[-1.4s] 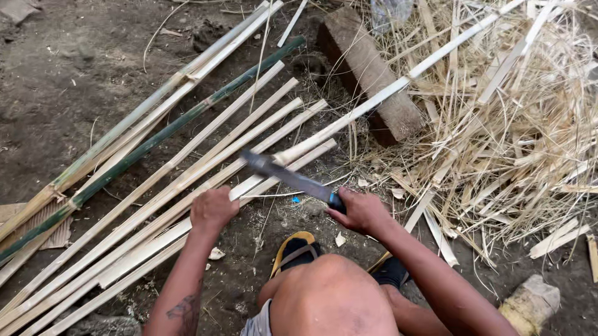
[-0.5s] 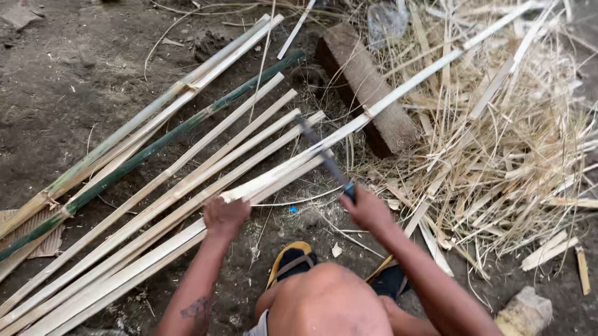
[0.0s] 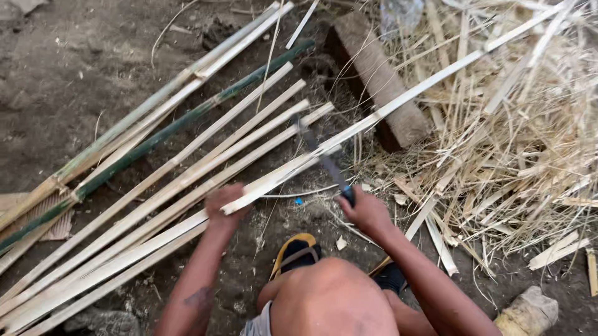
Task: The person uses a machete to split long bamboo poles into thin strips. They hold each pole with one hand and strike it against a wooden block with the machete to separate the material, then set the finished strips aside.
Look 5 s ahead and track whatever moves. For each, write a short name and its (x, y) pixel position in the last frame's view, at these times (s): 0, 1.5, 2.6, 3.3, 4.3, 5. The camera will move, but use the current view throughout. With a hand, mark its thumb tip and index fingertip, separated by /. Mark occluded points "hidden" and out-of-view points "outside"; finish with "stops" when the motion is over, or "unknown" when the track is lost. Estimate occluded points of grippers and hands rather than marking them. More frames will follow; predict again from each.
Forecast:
machete with dark handle: (329, 164) (330, 163) (347, 157) (370, 138) (398, 140) (399, 143)
long bamboo strip with green back: (294, 165) (287, 176) (296, 160) (254, 177) (249, 194) (245, 201)
left hand: (246, 200)/(238, 198) (255, 188)/(247, 188) (294, 172)/(290, 168) (252, 192)/(247, 193) (283, 186)/(272, 180) (275, 191)/(268, 196)
right hand: (339, 202)/(352, 202) (371, 187)/(365, 178) (370, 198)/(374, 190) (390, 184)/(392, 177) (424, 187)/(433, 178) (419, 188)/(422, 180)

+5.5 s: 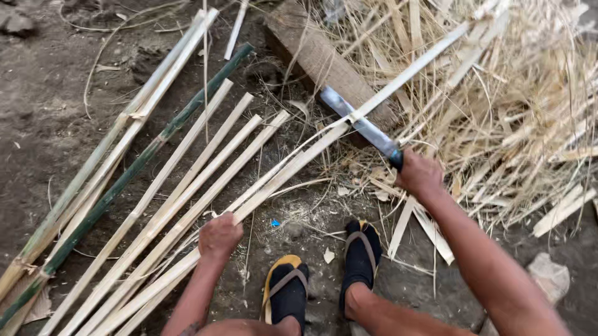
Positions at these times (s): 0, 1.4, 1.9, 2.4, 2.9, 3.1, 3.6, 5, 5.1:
machete with dark handle: (368, 132) (303, 179) (332, 157) (326, 179) (314, 183) (390, 127) (392, 118) (334, 168) (356, 153)
long bamboo strip with green back: (210, 238) (210, 232) (223, 223) (217, 233) (220, 228) (207, 239) (206, 233) (236, 223) (234, 224)
thin pliable bamboo offcut: hidden (396, 87) (379, 91) (392, 100) (365, 103) (363, 116) (363, 110) (247, 163) (237, 167)
left hand: (235, 220)/(230, 226) (255, 204)/(248, 210) (280, 184)/(271, 180) (256, 207)/(250, 206) (256, 202)/(251, 202) (237, 220)/(230, 220) (224, 221)/(218, 222) (286, 189)/(276, 186) (278, 194)/(268, 192)
right hand: (394, 165)/(399, 159) (362, 200)/(359, 188) (370, 195)/(371, 185) (378, 201)/(377, 190) (363, 193)/(372, 196) (399, 165)/(412, 158) (404, 162)/(414, 154) (387, 193)/(385, 182) (406, 180)/(401, 173)

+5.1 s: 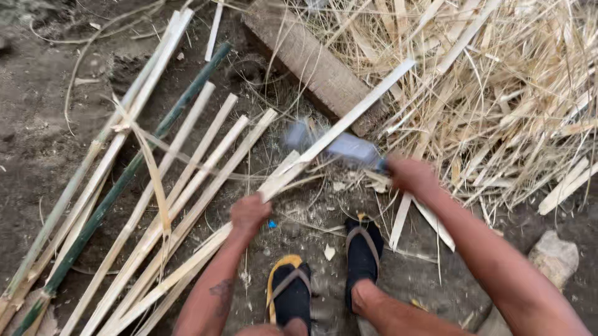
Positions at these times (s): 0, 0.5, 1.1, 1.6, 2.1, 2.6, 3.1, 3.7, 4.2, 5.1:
machete with dark handle: (344, 147) (406, 100) (394, 104) (308, 174) (343, 169) (382, 127) (427, 152) (382, 150) (384, 148) (500, 133)
long bamboo strip with green back: (224, 233) (221, 238) (198, 246) (241, 215) stops
thin pliable bamboo offcut: (224, 175) (220, 182) (212, 167) (209, 164) (240, 166) (204, 68) (288, 179) (299, 164) (287, 177) (293, 46)
left hand: (268, 197)/(259, 196) (252, 208)/(245, 210) (236, 213)/(218, 196) (186, 191)/(186, 194) (268, 176)/(230, 168) (229, 112)/(219, 110) (320, 162)/(321, 163) (325, 145)/(323, 143) (328, 147)/(326, 145) (222, 59)/(233, 56)
right hand: (397, 171)/(392, 163) (425, 147)/(432, 139) (418, 163)/(428, 155) (353, 207)/(355, 189) (342, 205)/(351, 201) (370, 169)/(377, 166) (400, 179)/(408, 171) (376, 199)/(382, 201) (381, 197)/(384, 200) (430, 177)/(431, 179)

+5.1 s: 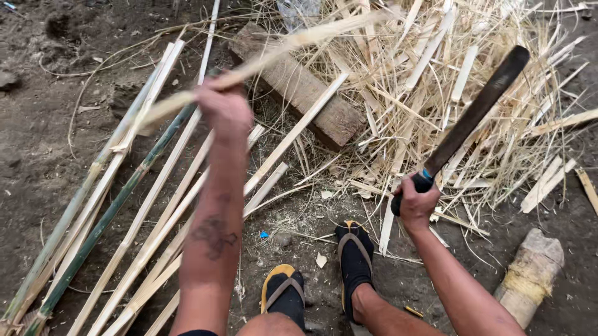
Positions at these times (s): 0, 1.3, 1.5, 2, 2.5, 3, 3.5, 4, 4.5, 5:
machete with dark handle: (460, 133) (361, 163) (396, 148) (386, 151) (357, 144) (352, 144) (336, 144) (296, 193) (291, 174) (297, 190)
long bamboo strip with green back: (217, 222) (217, 222) (220, 208) (271, 154) (273, 169) (247, 147) (261, 166) (264, 187) (249, 190) (259, 188)
thin pliable bamboo offcut: (257, 65) (425, 98) stops
left hand: (202, 82)/(212, 79) (254, 196)/(240, 174) (228, 209)/(229, 207) (296, 149)/(278, 125) (284, 159)/(283, 140) (209, 199)/(206, 194) (273, 169)/(272, 173) (272, 206)/(268, 210) (263, 209)/(263, 218) (270, 212)/(268, 216)
right hand: (404, 178)/(405, 180) (363, 214)/(365, 215) (386, 187)/(390, 189) (375, 186)/(379, 192) (360, 188)/(368, 188) (359, 187)/(369, 184) (359, 183)/(372, 168) (330, 204)/(348, 197) (321, 210)/(340, 197) (331, 203)/(347, 189)

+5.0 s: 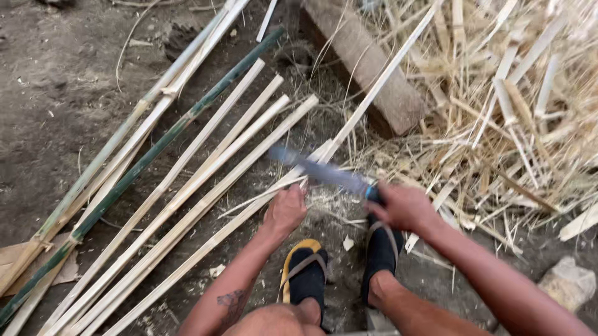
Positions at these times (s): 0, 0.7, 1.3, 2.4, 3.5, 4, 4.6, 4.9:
machete with dark handle: (332, 176) (329, 166) (305, 183) (335, 146) (341, 146) (329, 148) (355, 128) (323, 173)
long bamboo strip with green back: (313, 168) (292, 174) (284, 169) (277, 154) (299, 145) (305, 143) (309, 142) (307, 147)
left hand: (300, 193)/(296, 197) (259, 206)/(256, 219) (266, 186)/(266, 190) (230, 204)/(217, 206) (277, 168)/(268, 174) (282, 173)/(280, 180) (268, 186)/(264, 189) (253, 192)/(251, 195)
right hand: (364, 197)/(383, 186) (370, 181)/(385, 175) (339, 198)/(359, 191) (372, 172)/(388, 167) (363, 181)/(381, 183) (350, 194)/(370, 192) (373, 169)/(391, 166) (370, 185)/(383, 178)

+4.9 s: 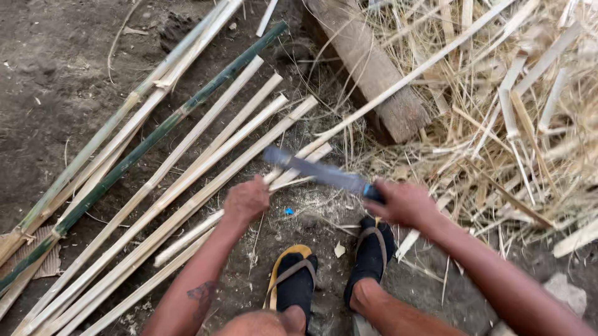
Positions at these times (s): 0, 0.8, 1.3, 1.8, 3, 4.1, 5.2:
machete with dark handle: (327, 175) (412, 102) (319, 176) (308, 179) (406, 105) (366, 135) (354, 146)
long bamboo strip with green back: (313, 147) (299, 154) (307, 153) (291, 154) (300, 158) (327, 141) (284, 157)
left hand: (254, 187)/(251, 190) (242, 192)/(236, 196) (284, 170)/(277, 179) (270, 174)/(262, 180) (263, 187)/(258, 191) (321, 150)/(317, 152) (250, 181)/(247, 188)
right hand: (374, 192)/(388, 185) (425, 142)/(443, 146) (355, 200)/(371, 197) (348, 205)/(365, 201) (413, 150)/(430, 151) (382, 179)/(398, 182) (384, 177)/(398, 177)

